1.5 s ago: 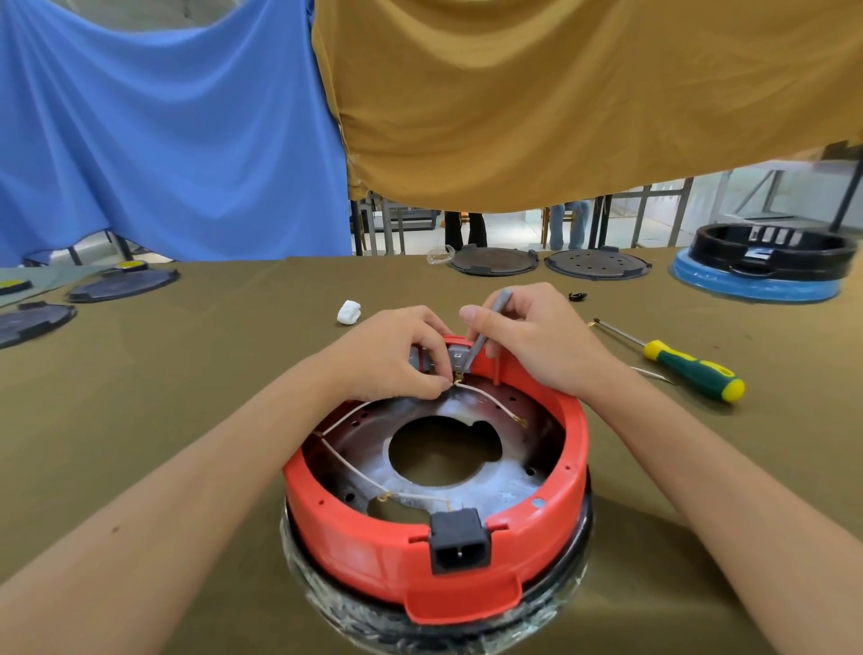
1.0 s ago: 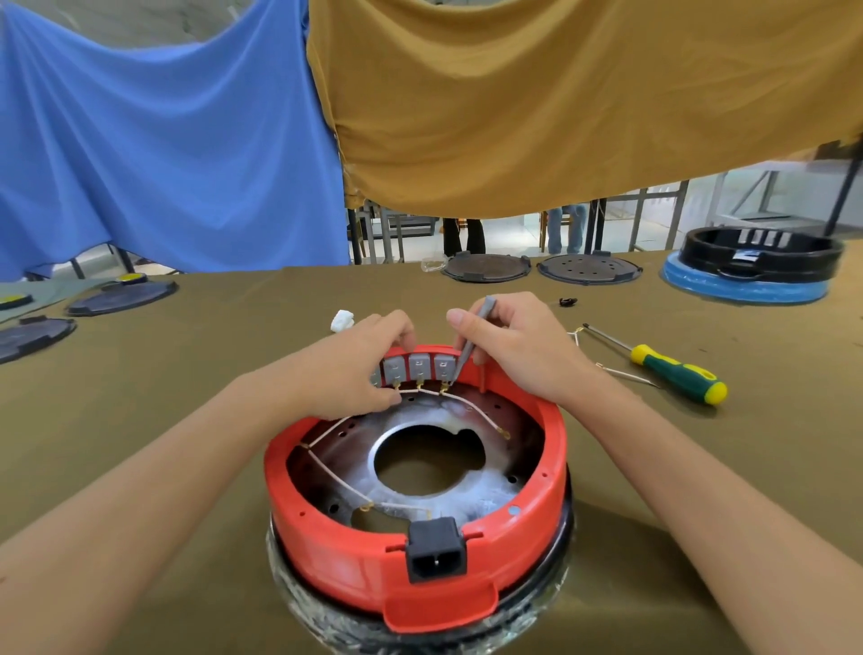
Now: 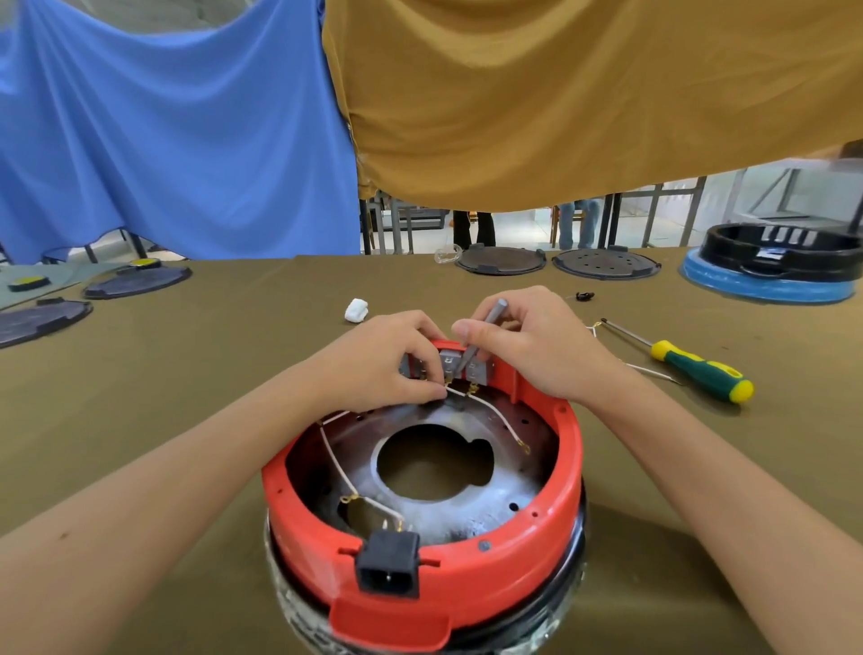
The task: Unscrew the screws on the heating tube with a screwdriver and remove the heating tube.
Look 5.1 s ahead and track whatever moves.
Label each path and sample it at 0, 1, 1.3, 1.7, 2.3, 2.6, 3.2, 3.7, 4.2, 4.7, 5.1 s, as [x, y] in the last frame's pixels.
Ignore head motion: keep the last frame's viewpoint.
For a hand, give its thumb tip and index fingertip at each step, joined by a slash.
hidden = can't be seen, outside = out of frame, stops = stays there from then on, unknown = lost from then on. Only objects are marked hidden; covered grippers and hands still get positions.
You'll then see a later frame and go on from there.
red round cooker housing: [423, 489] [423, 489] [423, 489] [423, 489] [423, 489] [428, 486] [443, 459] [430, 469] [457, 471] [438, 472] [430, 465]
slim grey screwdriver: [479, 339] [479, 337] [485, 327] [484, 335] [486, 321] [485, 326] [518, 306] [518, 321] [510, 332] [522, 318] [510, 327]
white wire with brass terminals: [449, 390] [446, 397] [445, 392] [446, 387] [488, 441] stops
left hand: [446, 391]/[441, 394] [447, 397]/[442, 397] [449, 393]/[446, 394] [449, 389]/[448, 391] [418, 352]/[432, 344] [318, 392]/[346, 381] [396, 319]/[370, 311] [334, 385]/[360, 375] [360, 392]/[362, 364] [358, 353]/[402, 332] [381, 343]/[399, 346]
right hand: [454, 324]/[469, 348] [455, 310]/[464, 344] [468, 290]/[469, 330] [464, 295]/[469, 340] [479, 287]/[467, 326] [481, 288]/[469, 328] [510, 298]/[494, 309] [520, 330]/[503, 326] [499, 342]/[484, 322] [533, 326]/[510, 325] [510, 329]/[499, 320]

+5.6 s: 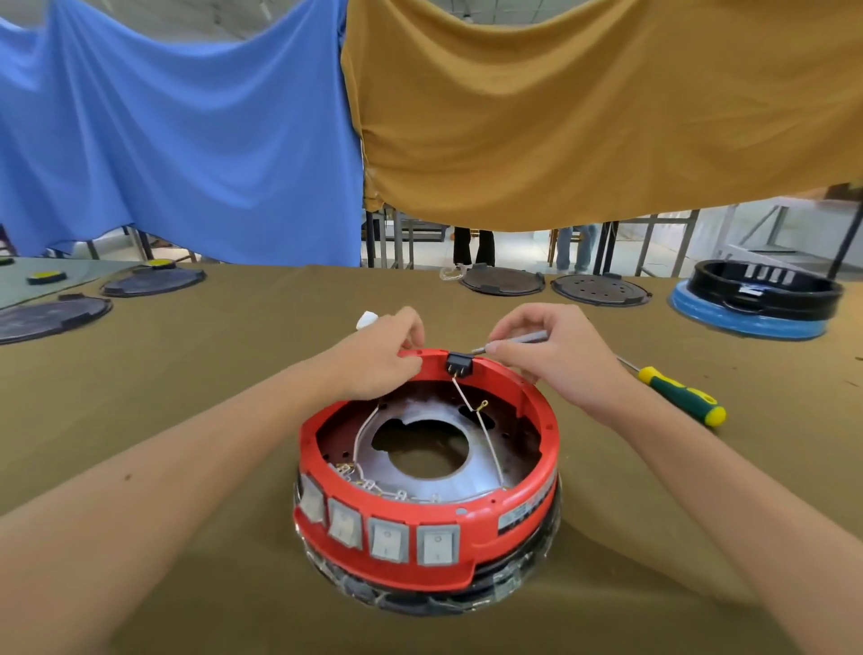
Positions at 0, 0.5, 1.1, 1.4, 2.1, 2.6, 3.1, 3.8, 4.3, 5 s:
slim grey screwdriver: [511, 342] [467, 325] [464, 332] [464, 335] [476, 335] [473, 338] [478, 334] [476, 336] [477, 334] [488, 321]
left hand: [416, 355]/[422, 349] [451, 376]/[447, 389] [463, 383]/[439, 382] [462, 378]/[432, 373] [457, 377]/[432, 376] [456, 378]/[433, 376] [457, 378]/[433, 375] [458, 380]/[432, 377] [459, 381]/[431, 376] [453, 378]/[430, 387]
right hand: [489, 343]/[491, 344] [454, 316]/[461, 331] [446, 328]/[455, 342] [447, 335]/[454, 347] [466, 332]/[467, 344] [459, 338]/[464, 349] [466, 330]/[467, 339] [467, 333]/[467, 342] [471, 332]/[468, 341] [484, 309]/[476, 327]

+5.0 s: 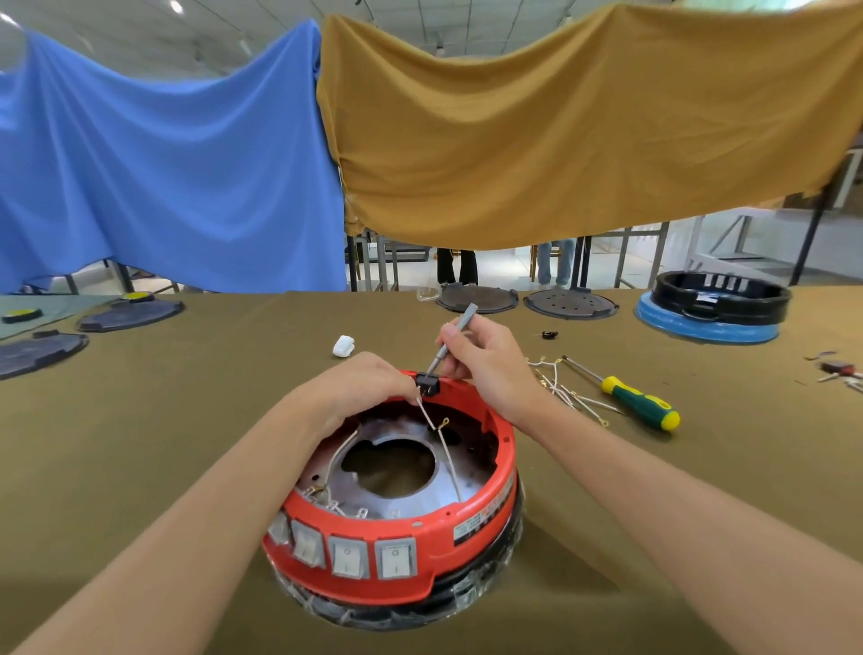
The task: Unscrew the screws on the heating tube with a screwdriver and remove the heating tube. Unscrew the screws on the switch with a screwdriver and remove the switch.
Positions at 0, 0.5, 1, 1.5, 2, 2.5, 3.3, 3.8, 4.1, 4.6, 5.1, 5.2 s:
red round cooker housing: [391, 494] [391, 494] [391, 494] [391, 494] [391, 494] [391, 494] [403, 493] [406, 489] [411, 492] [407, 497] stops
slim grey screwdriver: [450, 340] [465, 342] [471, 335] [463, 285] [503, 310] [536, 281] [571, 339] [561, 368] [530, 356] [528, 373] [470, 344] [435, 331]
white wire with brass terminals: [448, 452] [409, 420] [428, 356] [446, 362] [372, 278] [441, 262] [511, 352] stops
left hand: [420, 396]/[399, 407] [324, 313]/[332, 314] [302, 347]/[313, 340] [397, 270]/[391, 269] [328, 301]/[342, 310] [412, 304]/[423, 313] [403, 363]/[425, 362] [377, 372]/[391, 367] [362, 376]/[387, 379] [390, 375]/[408, 377] [411, 395]/[404, 396] [411, 393]/[407, 393]
right hand: [446, 329]/[440, 346] [426, 354]/[437, 347] [439, 358]/[443, 334] [426, 312]/[438, 292] [461, 323]/[473, 308] [512, 303]/[510, 289] [555, 333]/[555, 337] [556, 394]/[548, 383] [510, 385]/[512, 358] [513, 364]/[507, 371] [435, 358]/[452, 355] [395, 370]/[414, 346]

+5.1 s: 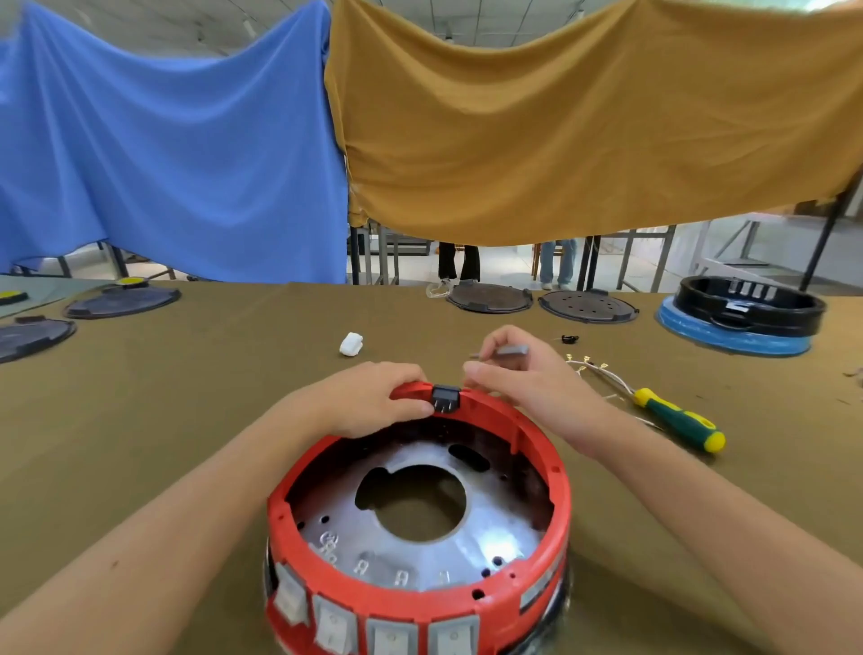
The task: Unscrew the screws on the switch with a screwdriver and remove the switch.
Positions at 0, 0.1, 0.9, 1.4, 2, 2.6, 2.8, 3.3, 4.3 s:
red round cooker housing: [418, 524] [420, 525] [427, 523] [426, 520] [433, 522] [434, 526] [431, 526] [419, 534] [409, 542]
slim grey screwdriver: [502, 352] [463, 337] [411, 367] [413, 359] [436, 368] [438, 366] [439, 369] [455, 332] [493, 379]
left hand: [432, 405]/[423, 406] [432, 404]/[426, 402] [404, 393]/[402, 403] [406, 395]/[405, 400] [416, 394]/[400, 409] [413, 393]/[396, 406] [413, 393]/[397, 406] [420, 404]/[405, 413] [458, 427]/[449, 401]
right hand: [463, 366]/[480, 363] [418, 379]/[438, 352] [398, 401]/[411, 380] [404, 393]/[409, 378] [424, 403]/[424, 371] [425, 408]/[429, 373] [432, 406]/[429, 373] [462, 329]/[453, 337] [475, 358]/[474, 390]

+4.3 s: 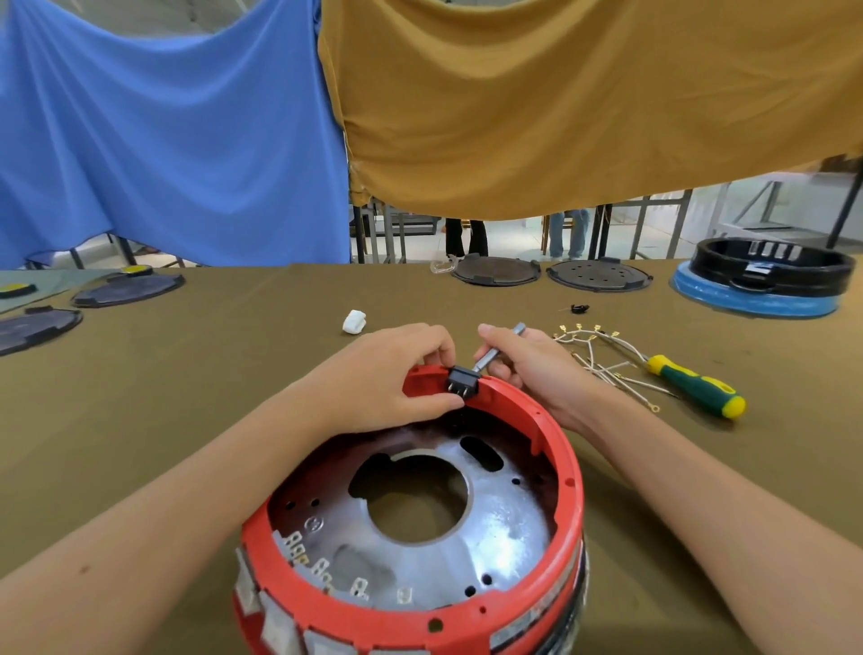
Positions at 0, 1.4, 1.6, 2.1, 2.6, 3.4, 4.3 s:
slim grey screwdriver: [498, 350] [477, 370] [478, 369] [483, 371] hidden hidden [467, 342]
left hand: [461, 399]/[450, 373] [453, 369]/[461, 368] [454, 369]/[463, 369] [455, 368]/[462, 368] [454, 367]/[460, 369] [449, 361]/[458, 363] [419, 359]/[434, 372]
right hand: [479, 329]/[477, 361] [457, 343]/[487, 370] [460, 337]/[484, 370] [462, 338]/[492, 371] [464, 377]/[494, 390] [460, 388]/[476, 401] [435, 388]/[475, 343]

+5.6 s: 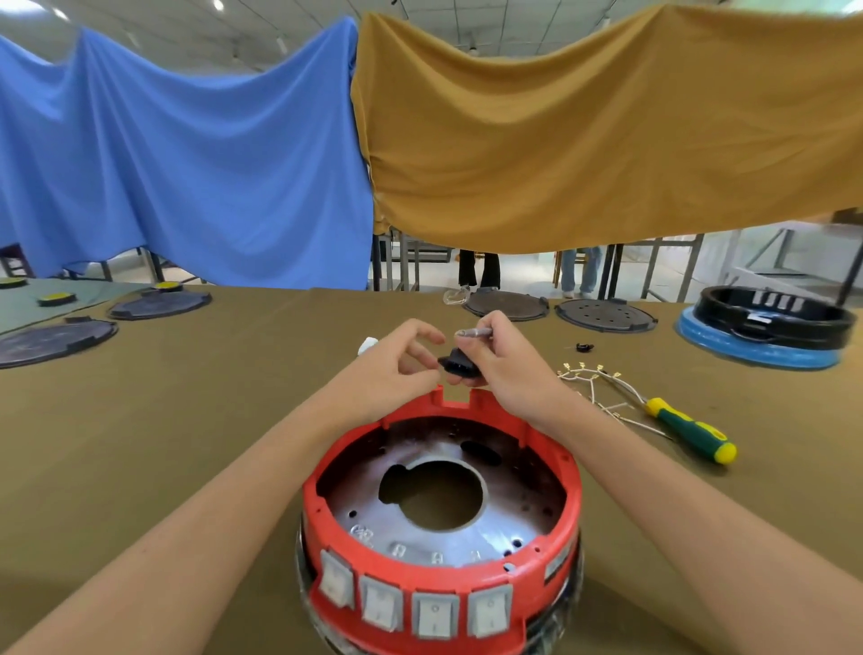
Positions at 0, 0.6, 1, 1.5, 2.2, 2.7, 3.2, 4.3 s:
red round cooker housing: [441, 520] [441, 520] [441, 520] [441, 520] [435, 522] [428, 519] [414, 506] [412, 495]
slim grey screwdriver: [473, 332] [473, 339] [452, 358] [469, 351] [635, 362] [592, 385] [584, 393] [571, 437]
black power socket: [460, 363] [441, 346] [428, 359] [431, 359] [604, 382] hidden hidden [615, 410]
left hand: [442, 374]/[449, 348] [442, 346]/[438, 366] [419, 347]/[437, 364] [414, 335]/[429, 366] [431, 386]/[440, 390] [378, 392]/[385, 401] [450, 519]/[432, 507] [430, 492]/[418, 490]
right hand: [461, 331]/[473, 341] [450, 350]/[478, 340] [421, 366]/[458, 357] [448, 359]/[471, 337] [623, 359]/[628, 364] [563, 355]/[555, 382] [544, 381]/[558, 398] [562, 420]/[558, 435]

